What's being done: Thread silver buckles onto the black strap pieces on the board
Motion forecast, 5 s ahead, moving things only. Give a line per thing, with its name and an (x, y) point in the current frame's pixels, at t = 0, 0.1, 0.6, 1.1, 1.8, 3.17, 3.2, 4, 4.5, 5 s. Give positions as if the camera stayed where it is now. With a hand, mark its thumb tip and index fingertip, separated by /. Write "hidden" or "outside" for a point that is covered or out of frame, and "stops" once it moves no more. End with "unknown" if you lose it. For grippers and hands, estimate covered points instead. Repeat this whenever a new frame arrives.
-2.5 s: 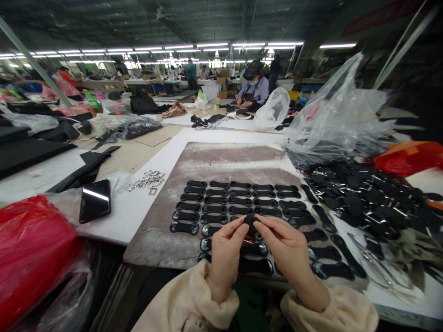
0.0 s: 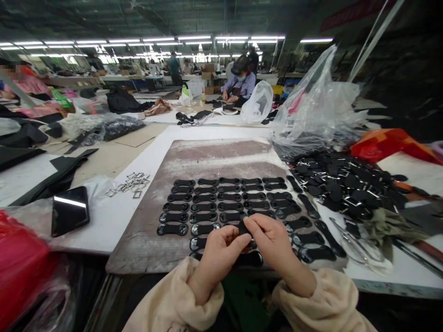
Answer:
black strap piece with silver buckle: (244, 229) (244, 229) (245, 231) (243, 225) (236, 233) (241, 236) (241, 236) (245, 232) (246, 237) hidden
left hand: (251, 235)/(244, 247) (250, 235)/(240, 250) (247, 234)/(239, 248) (239, 228)/(240, 239) (233, 230)/(229, 242) (241, 240)/(245, 241) (239, 240)/(244, 241) (247, 240)/(246, 249) (240, 234)/(240, 233) (203, 210)/(208, 214)
right hand: (247, 219)/(253, 237) (247, 220)/(252, 237) (248, 222)/(244, 227) (246, 225)/(241, 222) (241, 238)/(253, 248) (244, 243)/(241, 219) (243, 244)/(239, 223) (253, 216)/(242, 218) (249, 229)/(253, 239) unknown

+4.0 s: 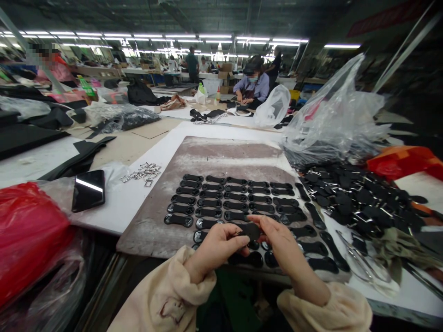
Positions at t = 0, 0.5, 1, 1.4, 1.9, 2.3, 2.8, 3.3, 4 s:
silver rectangular buckle: (148, 183) (148, 183) (148, 183) (148, 183) (148, 183) (148, 185) (105, 195) (107, 197) (109, 200)
left hand: (251, 238)/(249, 247) (245, 232)/(244, 232) (212, 204)/(216, 209) (100, 200)/(101, 198) (80, 209)/(78, 201) (79, 209)/(81, 203) (92, 195)/(95, 186) (96, 189)/(104, 184) (100, 195)/(107, 189)
right hand: (260, 217)/(247, 218) (254, 228)/(257, 238) unknown

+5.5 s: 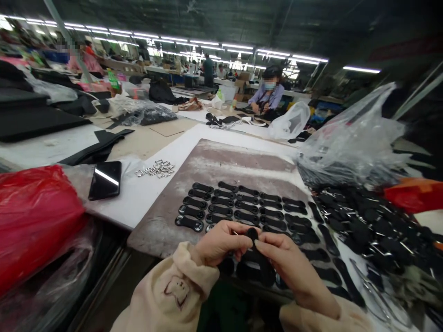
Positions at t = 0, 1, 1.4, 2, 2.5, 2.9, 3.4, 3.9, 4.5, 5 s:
black strap piece: (253, 236) (256, 232) (256, 231) (254, 230) (258, 231) (267, 238) (258, 234) (261, 238) (261, 244) (262, 249)
silver rectangular buckle: hidden hidden (239, 225) (251, 228) (262, 232) (269, 241) (262, 235) (267, 241) (271, 251) (272, 250)
left hand: (254, 245)/(261, 236) (261, 232)/(257, 224) (233, 213)/(244, 214) (259, 231)/(242, 207) (263, 236)/(249, 212) (268, 246)/(261, 214) (259, 237)/(256, 217) (266, 249)/(263, 225) (269, 250)/(264, 237) (273, 252)/(266, 244)
right hand: (256, 241)/(249, 248) (258, 238)/(253, 238) (262, 238)/(256, 235) (261, 238)/(254, 233) (265, 239)/(258, 234) (267, 243)/(286, 215) (263, 243)/(281, 215) (273, 241)/(270, 217) (273, 246)/(268, 216) (275, 246)/(268, 216)

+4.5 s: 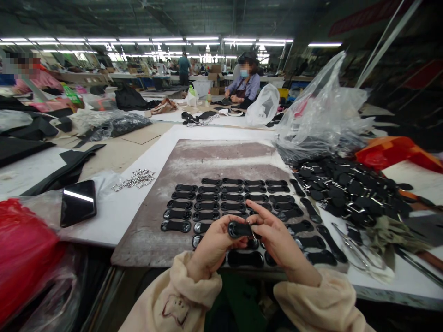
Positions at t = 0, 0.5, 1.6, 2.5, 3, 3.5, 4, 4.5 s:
black strap piece: (242, 230) (243, 234) (247, 235) (249, 226) (246, 221) stops
left hand: (248, 233)/(244, 222) (252, 235)/(247, 228) (250, 235)/(242, 231) (249, 233)/(256, 220) (252, 227)/(253, 215) (249, 225)/(248, 216) (249, 225)/(249, 218) (250, 226)/(250, 220)
right hand: (253, 229)/(247, 202) (255, 228)/(247, 201) (254, 228)/(253, 199) (253, 215)/(251, 202) (248, 223)/(249, 204) (249, 222)/(245, 212) (248, 221)/(246, 217) (248, 221)/(247, 219)

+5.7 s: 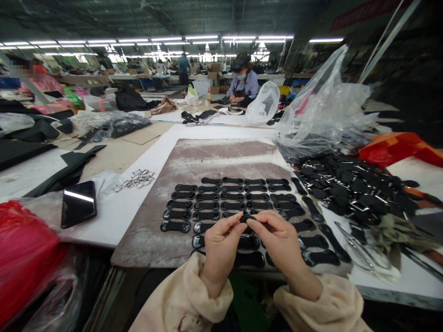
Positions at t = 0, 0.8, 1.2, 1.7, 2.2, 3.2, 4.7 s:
left hand: (244, 224)/(243, 214) (243, 223)/(241, 215) (247, 222)/(255, 229) (249, 226)/(251, 235) (243, 225)/(245, 231) (251, 229)/(251, 242) (241, 228)/(237, 225)
right hand: (252, 220)/(251, 224) (249, 221)/(245, 215) (254, 216)/(251, 218) (255, 218)/(251, 219) (252, 221)/(250, 207) (252, 226)/(246, 225) (246, 227)/(253, 241)

